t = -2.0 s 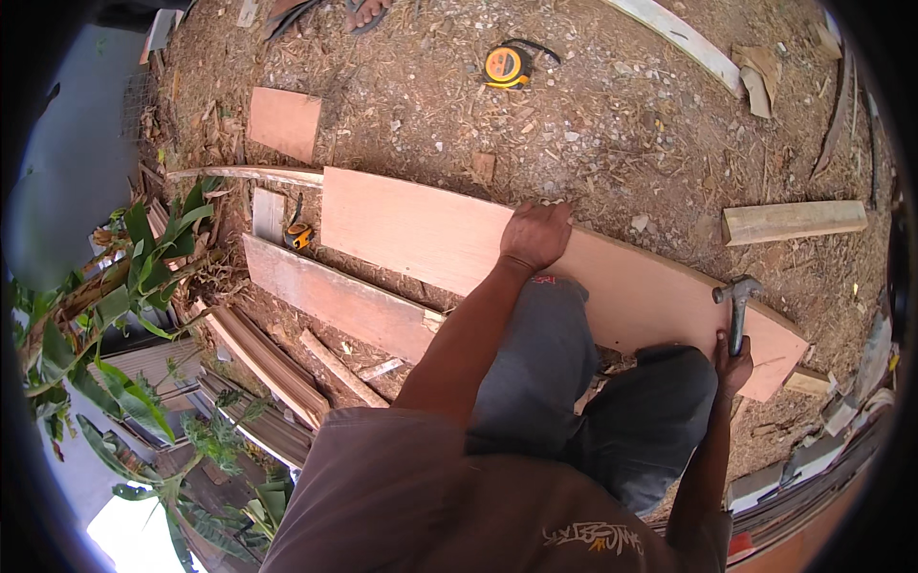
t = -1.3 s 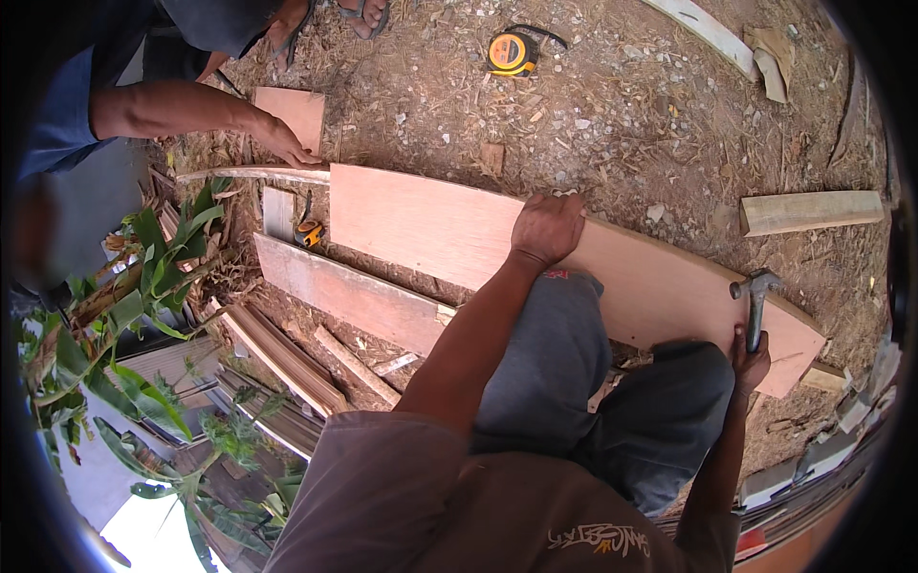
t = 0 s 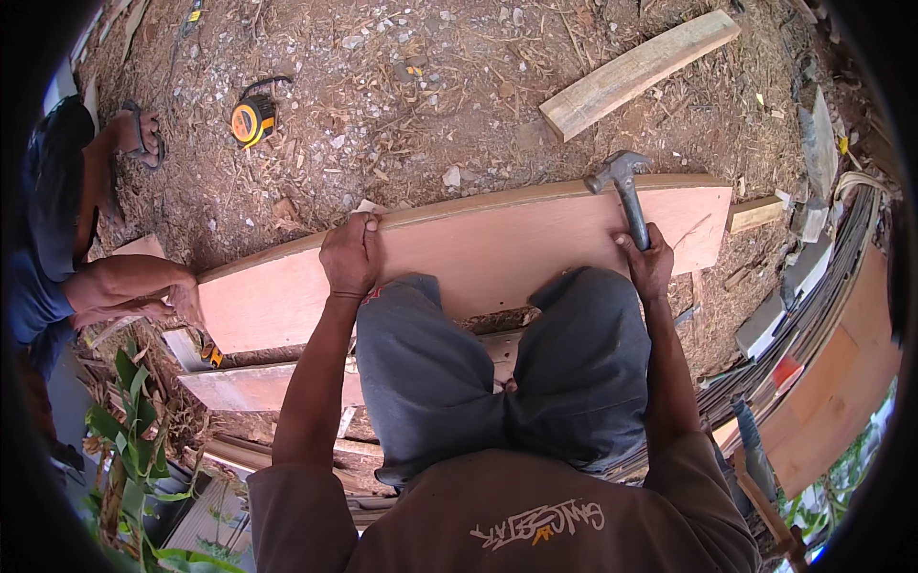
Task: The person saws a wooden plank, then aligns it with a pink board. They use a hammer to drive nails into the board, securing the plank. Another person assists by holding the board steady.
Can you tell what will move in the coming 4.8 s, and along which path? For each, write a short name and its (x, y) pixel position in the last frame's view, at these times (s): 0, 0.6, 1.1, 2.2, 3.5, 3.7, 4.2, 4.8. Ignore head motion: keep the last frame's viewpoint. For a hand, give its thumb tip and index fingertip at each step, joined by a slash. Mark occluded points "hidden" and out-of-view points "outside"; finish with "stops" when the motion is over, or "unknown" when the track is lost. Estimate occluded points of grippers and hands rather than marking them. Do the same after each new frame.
metal claw hammer: (630, 201) (705, 328) (678, 323) (593, 190) (582, 288) (571, 279) (567, 264) (572, 270)
left hand: (371, 221)/(371, 217) (513, 207)/(513, 197) (517, 202)/(512, 194) (516, 197)/(509, 192) (484, 208)/(477, 201) (466, 204)/(462, 200) (421, 222)/(424, 211) (475, 213)/(480, 203)
right hand: (616, 236)/(631, 242) (675, 352)/(672, 344) (652, 361)/(659, 342) (606, 242)/(617, 205) (567, 327)/(593, 293) (559, 317)/(578, 283) (556, 298)/(575, 268) (561, 307)/(576, 277)

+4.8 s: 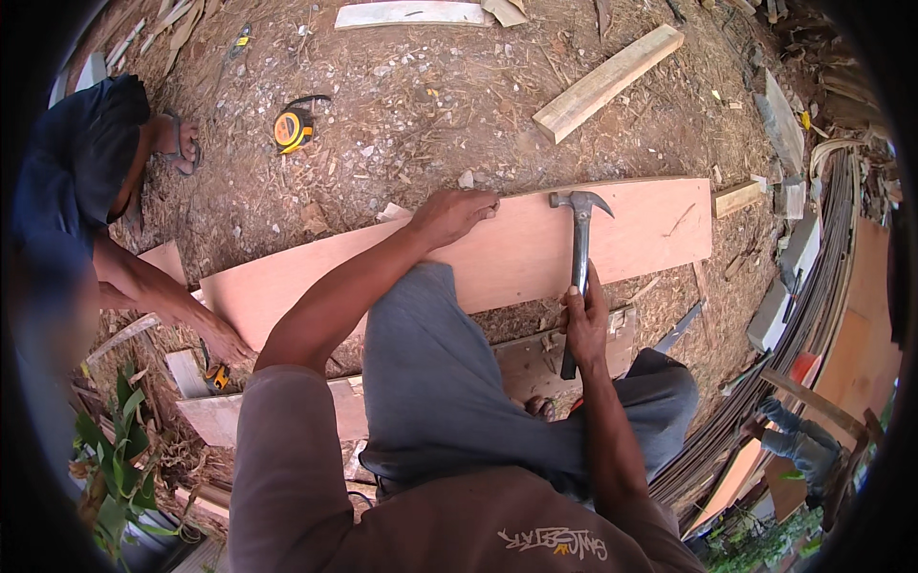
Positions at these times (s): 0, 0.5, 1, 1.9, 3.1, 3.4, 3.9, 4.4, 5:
metal claw hammer: (579, 255) (543, 257) (548, 256) (531, 254) (665, 377) (551, 255) (683, 336) (710, 395) (690, 342)
left hand: (487, 212)/(491, 203) (484, 215)/(487, 203) (490, 213)/(495, 201) (468, 187)/(456, 195) (469, 185)/(457, 189) (453, 222)/(453, 197) (528, 259)/(529, 240) (548, 342)/(548, 338) (541, 285)/(538, 274)
right hand: (575, 288)/(584, 265) (547, 305)/(565, 265) (546, 301)/(578, 262) (527, 296)/(542, 287) (566, 333)/(582, 303) (537, 308)/(553, 296) (666, 376)/(649, 368) (693, 415)/(683, 401) (671, 378)/(662, 357)

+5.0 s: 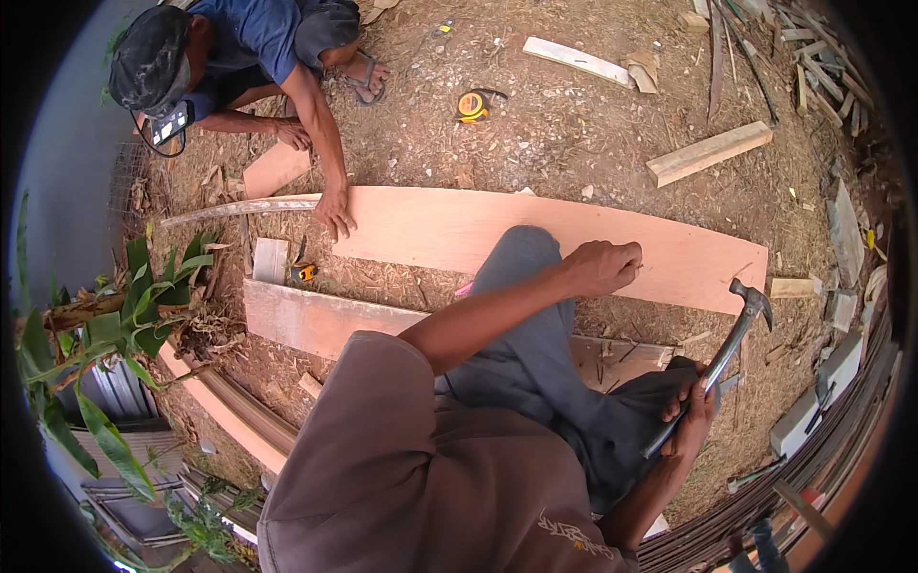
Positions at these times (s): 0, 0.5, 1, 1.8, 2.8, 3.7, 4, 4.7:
metal claw hammer: (724, 352) (622, 238) (594, 184) (605, 197) (606, 199) (584, 147) (557, 147) (555, 140)
left hand: (624, 271)/(623, 266) (435, 186)/(435, 186) (442, 196)/(439, 194) (436, 196)/(435, 197) (441, 189)/(439, 191) (454, 205)/(453, 202) stops
right hand: (704, 377)/(699, 365) (617, 282)/(618, 282) (587, 209)/(588, 216) (597, 217)/(597, 222) (598, 222)/(599, 227) (575, 170)/(583, 174) (552, 171)/(559, 173) (553, 164)/(562, 166)

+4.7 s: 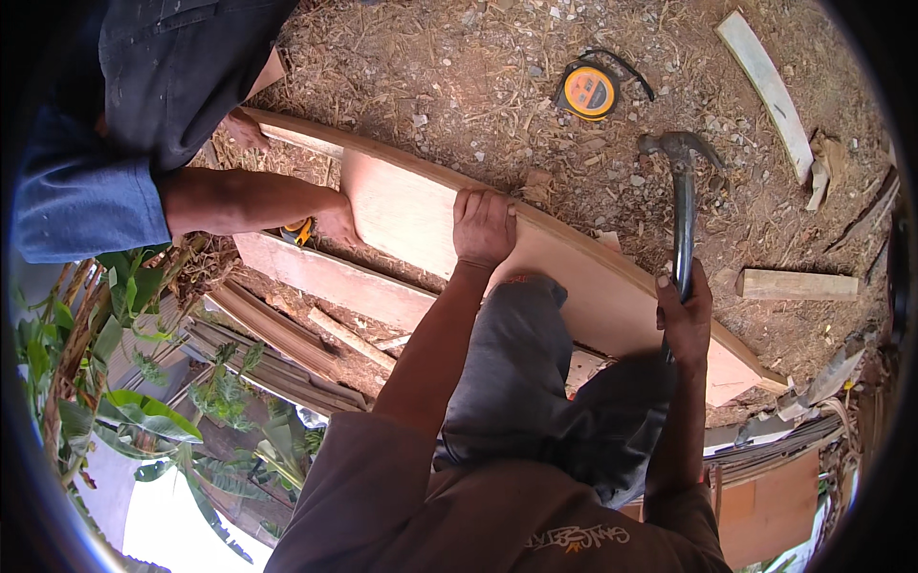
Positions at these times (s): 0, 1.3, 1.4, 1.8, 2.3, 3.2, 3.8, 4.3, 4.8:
metal claw hammer: (683, 222) (716, 367) (716, 410) (680, 469) (660, 392) (651, 276) (622, 199) (504, 192) (377, 200)
left hand: (510, 207)/(507, 200) (441, 156)/(439, 147) (445, 157)/(444, 145) (470, 161)/(465, 145) (470, 166)/(464, 149) (341, 149)/(342, 144) (347, 152)/(350, 146) (358, 152)/(364, 147) (378, 144)/(376, 141)
right hand: (660, 276)/(667, 263) (687, 391)/(694, 369) (687, 424)/(696, 404) (666, 473)/(673, 455) (631, 418)/(642, 395) (626, 332)/(644, 301) (600, 266)/(618, 236) (513, 271)/(531, 225) (410, 248)/(422, 205)

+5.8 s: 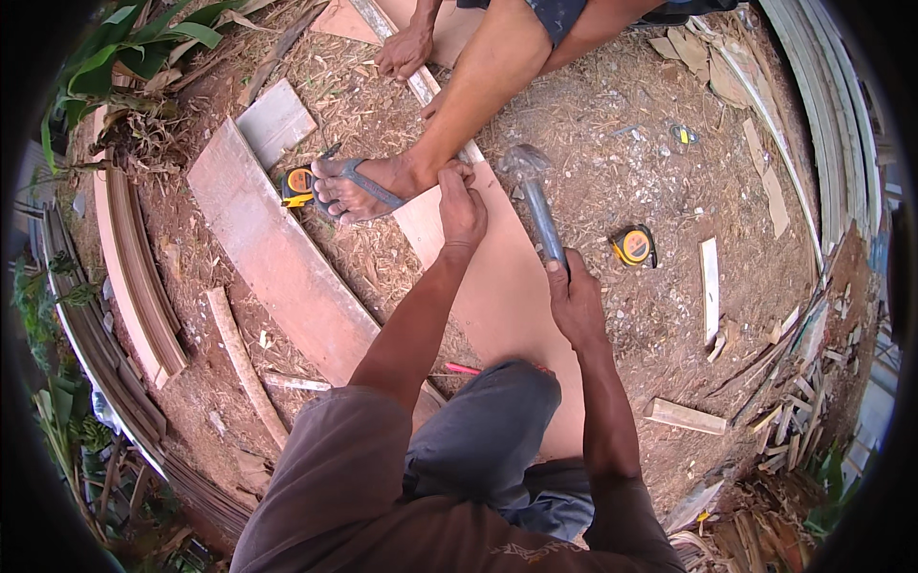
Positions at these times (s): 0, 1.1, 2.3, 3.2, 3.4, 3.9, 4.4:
metal claw hammer: (539, 211) (611, 259) (527, 230) (615, 493) (607, 513) (497, 520) (504, 525)
left hand: (466, 191)/(467, 170) (459, 195)/(459, 175) (461, 188)/(463, 168) (525, 240)/(533, 218) (499, 313)/(510, 276) (448, 350)/(463, 323) (604, 499)/(632, 467)
right hand: (549, 260)/(560, 258) (555, 279)/(562, 252) (533, 272)/(548, 269) (596, 517)/(581, 519) (588, 533)/(575, 530) (496, 511)/(488, 514) (523, 516)/(523, 511)

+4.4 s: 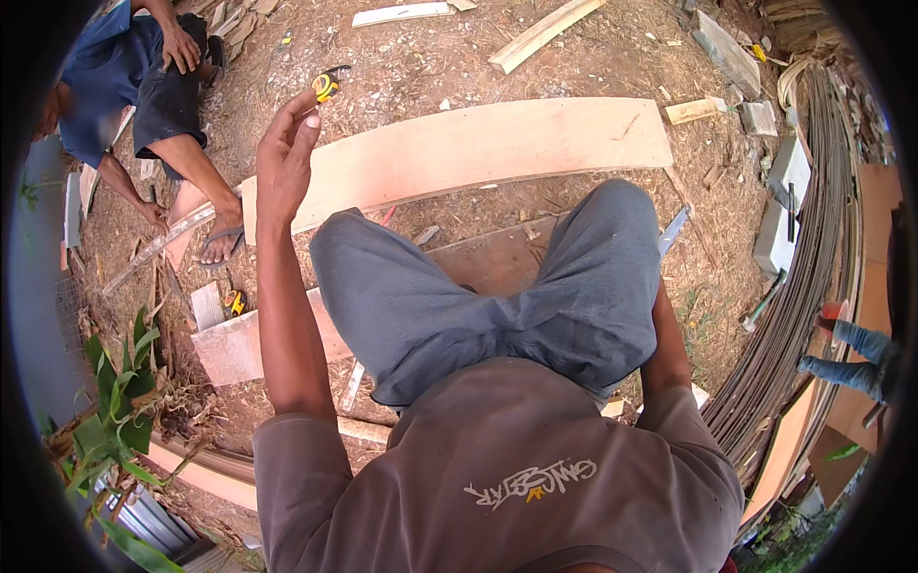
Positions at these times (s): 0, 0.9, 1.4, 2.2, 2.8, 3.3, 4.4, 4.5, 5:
metal claw hammer: (629, 269) (634, 254) (634, 254) (613, 171) (579, 84) (332, 110) (308, 101) (323, 124) (323, 119)
left hand: (313, 116)/(311, 94) (368, 167)/(371, 149) (528, 184)/(533, 187) (322, 154)/(321, 152) (326, 154)/(327, 153) (331, 154)/(330, 152) (314, 160)/(305, 157) stops
right hand: (641, 245)/(641, 244) (602, 208)/(601, 211) (554, 215)/(553, 208) (620, 283)/(620, 287) (584, 107)/(603, 93) (361, 129)/(368, 113) (329, 137)/(334, 113) (346, 138)/(359, 118) (346, 131)/(362, 125)

